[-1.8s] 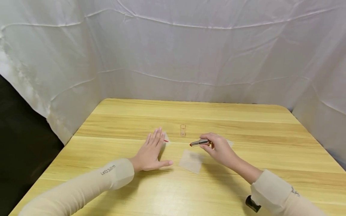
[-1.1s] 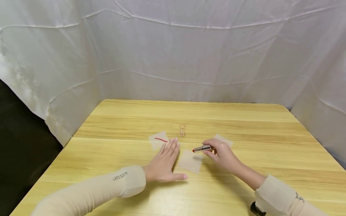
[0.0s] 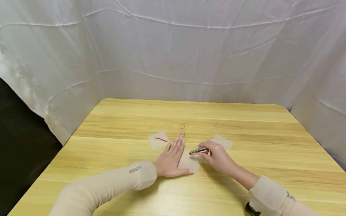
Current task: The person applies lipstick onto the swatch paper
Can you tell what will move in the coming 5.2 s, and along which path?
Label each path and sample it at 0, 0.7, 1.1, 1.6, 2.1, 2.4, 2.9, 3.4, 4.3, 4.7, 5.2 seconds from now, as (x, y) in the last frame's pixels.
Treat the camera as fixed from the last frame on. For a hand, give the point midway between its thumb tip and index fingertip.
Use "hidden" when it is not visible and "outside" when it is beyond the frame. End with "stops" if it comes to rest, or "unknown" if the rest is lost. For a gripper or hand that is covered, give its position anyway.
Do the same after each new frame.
red lipstick in gold tube: (200, 151) (195, 151) (194, 151) (194, 151) (193, 151) (192, 151) (193, 151) (194, 152) (197, 155) (199, 157) (201, 160)
right hand: (200, 151) (195, 151) (194, 151) (194, 150) (193, 150) (192, 150) (193, 151) (194, 153) (197, 156) (199, 157) (201, 160)

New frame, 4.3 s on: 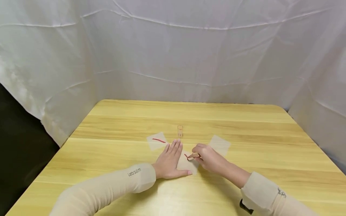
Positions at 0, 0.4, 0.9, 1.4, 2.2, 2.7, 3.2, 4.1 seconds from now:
red lipstick in gold tube: (195, 156) (197, 158) (199, 161) (201, 163) (202, 166) (203, 165) (204, 164) (206, 163)
right hand: (195, 157) (198, 158) (199, 161) (201, 163) (203, 167) (203, 166) stops

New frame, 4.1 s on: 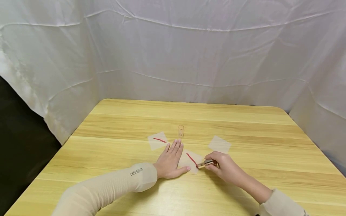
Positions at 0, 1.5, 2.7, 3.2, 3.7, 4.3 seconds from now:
red lipstick in gold tube: (207, 163) (224, 144) (230, 136) (231, 138) (229, 140) (227, 139)
right hand: (206, 165) (225, 144) (232, 136) (232, 137) (230, 139) (228, 138)

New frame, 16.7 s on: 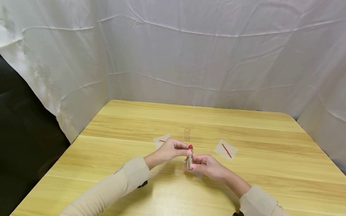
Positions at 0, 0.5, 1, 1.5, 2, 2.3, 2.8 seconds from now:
left hand: (192, 152) (192, 148) (192, 147) stops
right hand: (189, 164) (189, 160) (190, 159) (190, 159) stops

